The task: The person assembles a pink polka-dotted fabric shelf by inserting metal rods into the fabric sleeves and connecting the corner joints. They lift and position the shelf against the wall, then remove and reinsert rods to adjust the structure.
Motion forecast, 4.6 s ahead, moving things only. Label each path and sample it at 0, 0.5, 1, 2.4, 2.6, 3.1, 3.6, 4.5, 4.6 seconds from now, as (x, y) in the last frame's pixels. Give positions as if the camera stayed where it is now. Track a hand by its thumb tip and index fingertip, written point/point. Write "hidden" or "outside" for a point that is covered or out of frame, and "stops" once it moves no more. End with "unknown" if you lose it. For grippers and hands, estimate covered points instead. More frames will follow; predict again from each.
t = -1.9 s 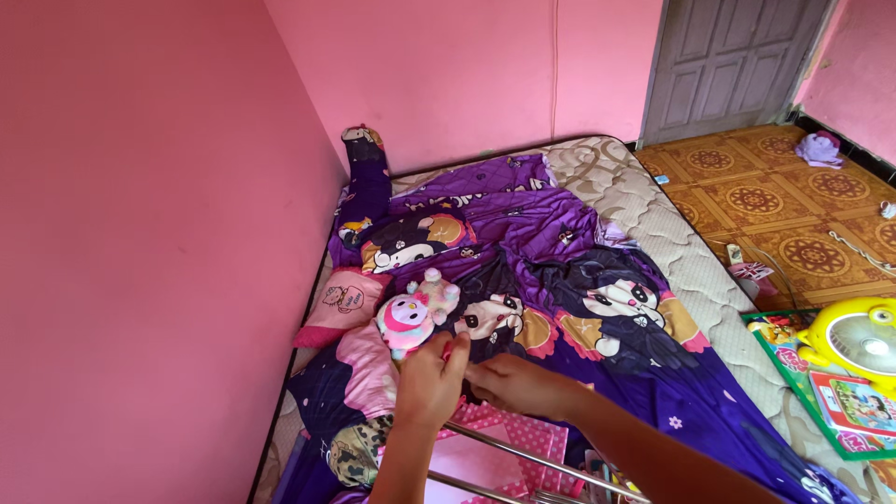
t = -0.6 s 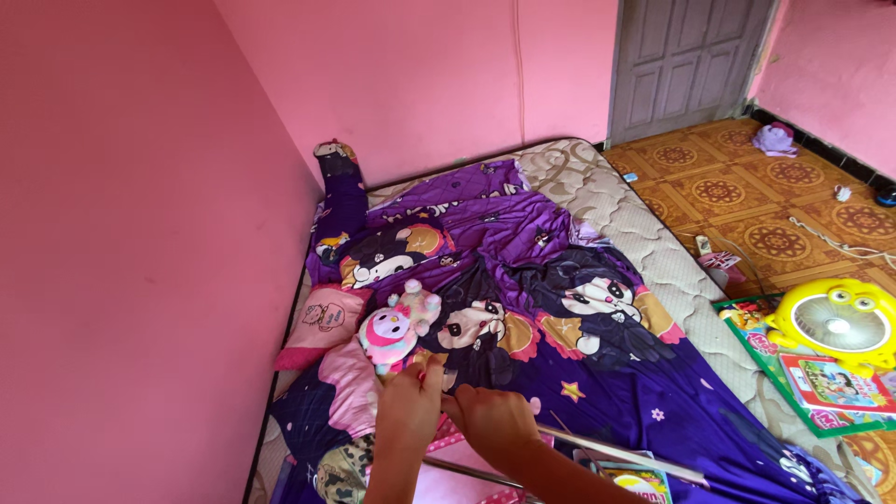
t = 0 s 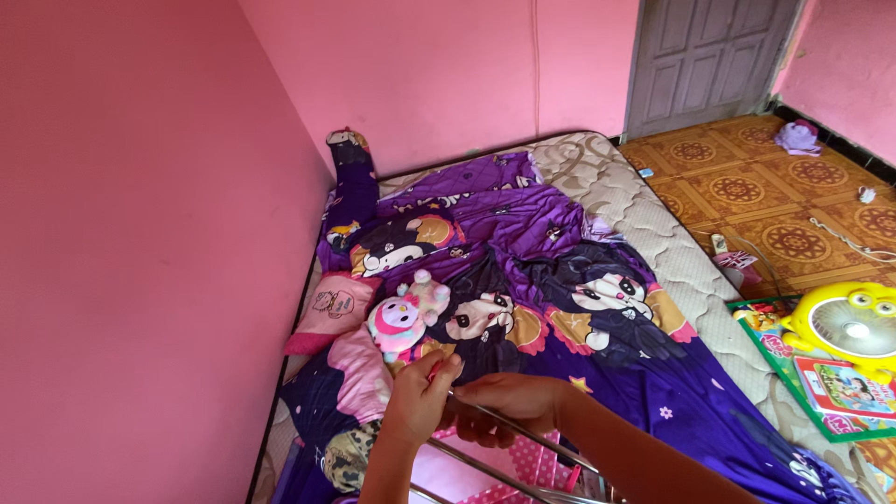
pink plastic side bar: (433, 372) hidden hidden (375, 426) (371, 433) (387, 412) (412, 436) (402, 365) (402, 364)
metal rod: (532, 437) (531, 443) (498, 450) (504, 426) (472, 423) (473, 393) (473, 393) hidden hidden
metal rod: (497, 475) (509, 473) (476, 445) (491, 486) (487, 489) (495, 469) (560, 425) (516, 434) (518, 439)
metal rod: (431, 496) hidden hidden outside outside outside (504, 473) (488, 453) (488, 453)
metal rod: hidden hidden hidden hidden hidden hidden outside (471, 473) (471, 472)
left hand: (455, 358)/(453, 373) (440, 347)/(444, 364) (346, 344)/(362, 360) (390, 408)/(392, 427) (383, 416)/(385, 437) (404, 394)/(410, 406) (395, 362)/(412, 362) (398, 357)/(406, 388) (399, 353)/(407, 384)
right hand: (457, 388)/(456, 427) (436, 381)/(447, 394) (445, 398)/(456, 410) (487, 412)/(482, 406) (498, 432)/(477, 425) (446, 449)/(442, 452) (432, 429)/(429, 419) (437, 377)/(460, 408) (432, 377)/(461, 412)

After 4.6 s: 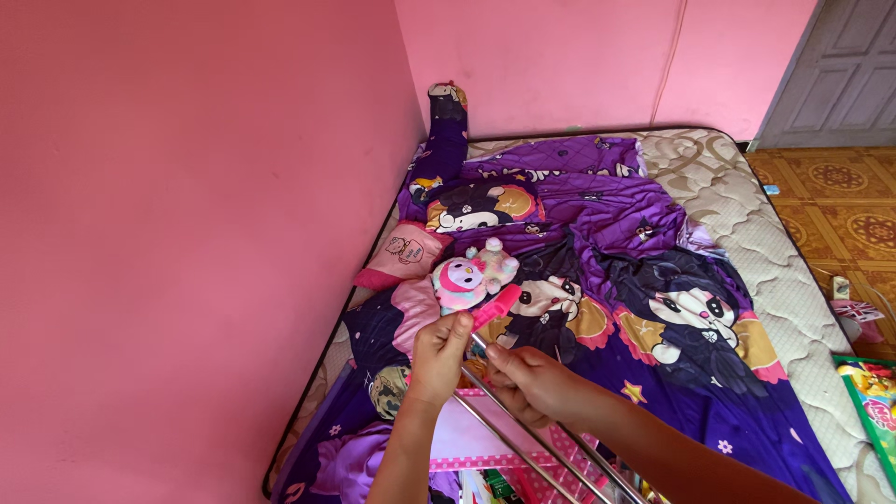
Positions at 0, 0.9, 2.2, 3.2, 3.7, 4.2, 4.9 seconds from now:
pink plastic side bar: (465, 326) (457, 299) (468, 313) (462, 318) (456, 324) (456, 323) (422, 338)
metal rod: (567, 430) (555, 389) (554, 404) (556, 418) (589, 404) (549, 425) (585, 414)
metal rod: (532, 434) (514, 410) (490, 407) (485, 416) (507, 417) (497, 425) (548, 446)
metal rod: (511, 447) (475, 423) (447, 418) hidden hidden (458, 441) (484, 467)
left hand: (466, 315)/(464, 346) (455, 290)/(454, 328) (468, 309)/(463, 336) (468, 310)/(458, 336) (468, 301)/(457, 340) (468, 306)/(458, 333) (444, 296)/(431, 329)
right hand: (493, 346)/(514, 387) (492, 311)/(488, 357) (477, 326)/(492, 362) (470, 338)/(492, 369) (472, 343)/(496, 351) (478, 330)/(504, 367) (513, 353)/(521, 348)

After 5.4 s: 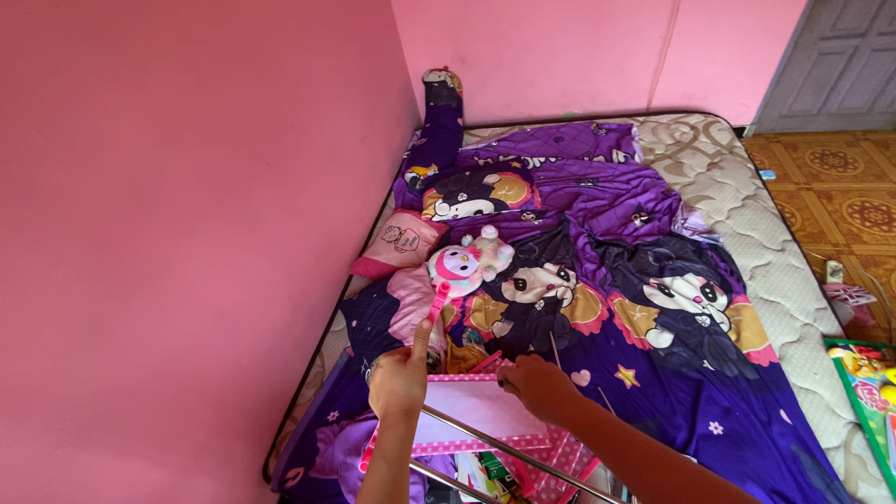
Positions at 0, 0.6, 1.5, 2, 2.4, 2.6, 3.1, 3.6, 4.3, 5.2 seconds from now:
pink plastic side bar: (412, 364) (430, 346) (466, 311) (466, 287) (459, 280) (461, 284) (457, 283) (428, 297) (422, 341) (453, 271)
metal rod: (539, 413) (538, 369) hidden hidden hidden hidden hidden hidden hidden hidden
metal rod: (518, 454) (525, 437) (557, 426) (567, 418) (568, 413) (566, 409) (562, 422) (560, 419) (529, 409) hidden
metal rod: (455, 484) (483, 475) (509, 436) (524, 434) (520, 430) (515, 431) (532, 434) (509, 447) (464, 476) (534, 396)
left hand: (427, 324)/(422, 365) (437, 321)/(436, 361) (464, 317)/(468, 344) (464, 291)/(471, 323) (458, 284)/(461, 318) (461, 286)/(462, 320) (457, 285)/(457, 323) (430, 298)/(422, 340) (425, 336)/(414, 386) (433, 297)/(454, 321)
right hand: (506, 389)/(507, 383) (469, 393)/(464, 399) (477, 332)/(474, 386) (458, 340)/(474, 356) (453, 333)/(477, 353) (468, 331)/(491, 358) (461, 342)/(483, 354) (476, 355)/(481, 360) (521, 405)/(508, 388) (449, 354)/(444, 388)

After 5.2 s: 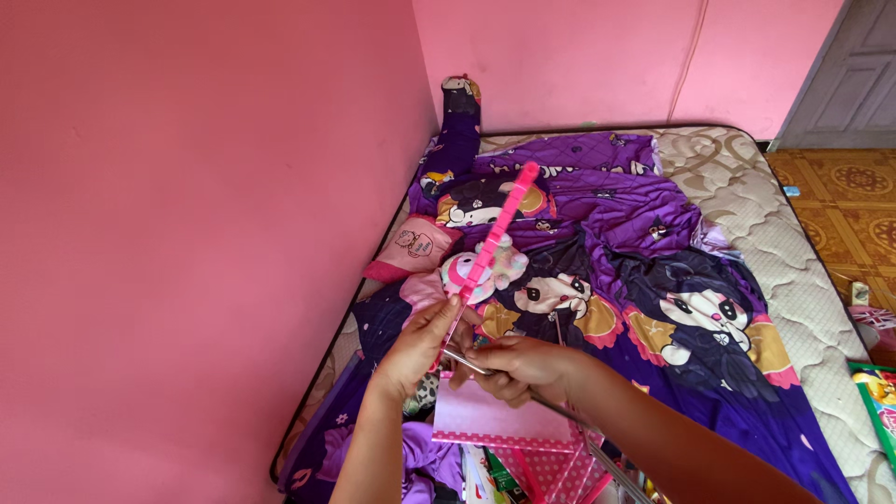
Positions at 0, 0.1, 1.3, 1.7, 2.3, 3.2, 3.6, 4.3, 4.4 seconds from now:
pink plastic side bar: (473, 274) (476, 264) (440, 315) (456, 346) (516, 365) (575, 426) (567, 435) (551, 417) (584, 389)
metal rod: (546, 403) (549, 399) (537, 419) (532, 375) (605, 306) stops
pink polka-dot shelf panel: (557, 473) (557, 473) (557, 473) (557, 473) (557, 473) (557, 473) (557, 473) (557, 473) (534, 404)
left hand: (452, 300)/(472, 324) (455, 299)/(475, 323) (432, 338)/(443, 366) (450, 365)/(466, 387) (518, 401)/(517, 395) (481, 421)/(511, 419) (483, 419)/(510, 418) (496, 416)/(506, 419) (506, 417)/(516, 422)
right hand: (467, 356)/(461, 391) (469, 351)/(470, 387) (536, 423)/(528, 422) (542, 418)/(530, 400) (515, 367)/(508, 370) (574, 421)/(572, 416) (564, 423)/(563, 420) (536, 422)/(546, 406) (528, 427)/(543, 403)

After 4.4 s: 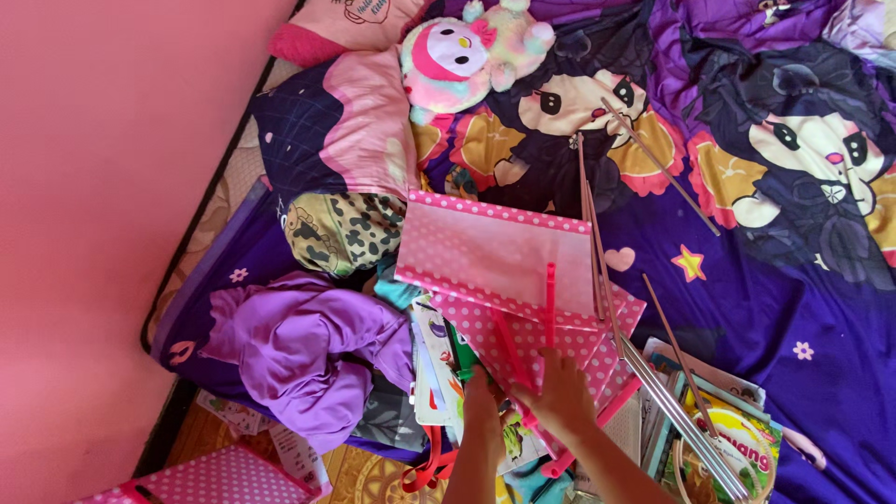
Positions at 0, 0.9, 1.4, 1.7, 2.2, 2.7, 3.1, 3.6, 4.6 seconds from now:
pink polka-dot shelf panel: (532, 353) (514, 339) (511, 373) (511, 435) outside hidden hidden hidden hidden
left hand: (481, 366)/(495, 368) (539, 405)/(518, 379) (535, 436)/(525, 395) (502, 451)/(483, 413) unknown
right hand: (515, 392)/(547, 352) (492, 371)/(511, 325) (523, 377)/(510, 338) (550, 445)/(546, 389) outside unknown

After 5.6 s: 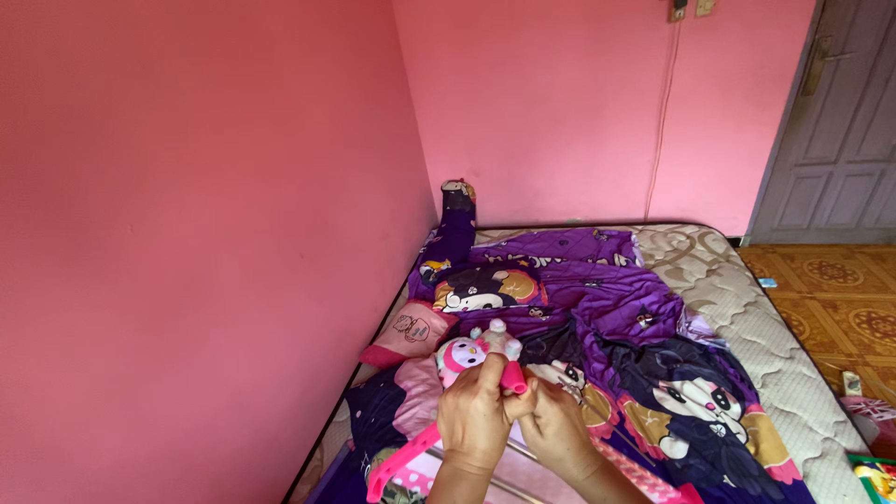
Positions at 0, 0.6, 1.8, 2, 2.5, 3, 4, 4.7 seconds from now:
pink polka-dot shelf panel: (532, 469) (497, 454) (459, 339) (416, 314) (397, 283) (412, 291) (437, 286) (430, 294)
left hand: (540, 384)/(504, 369) (504, 371)/(485, 352) (455, 359)/(455, 353) (447, 352)/(432, 338) (399, 332)/(405, 319) (404, 335)/(413, 327) (410, 320)/(430, 321) (411, 347)/(441, 364)
right hand: (518, 393)/(513, 385) (552, 349)/(532, 349) (562, 331)/(527, 344) (511, 350)/(490, 356) (485, 376)/(472, 369) (478, 391)/(472, 376) (482, 397)/(469, 376) (486, 379)/(479, 386)

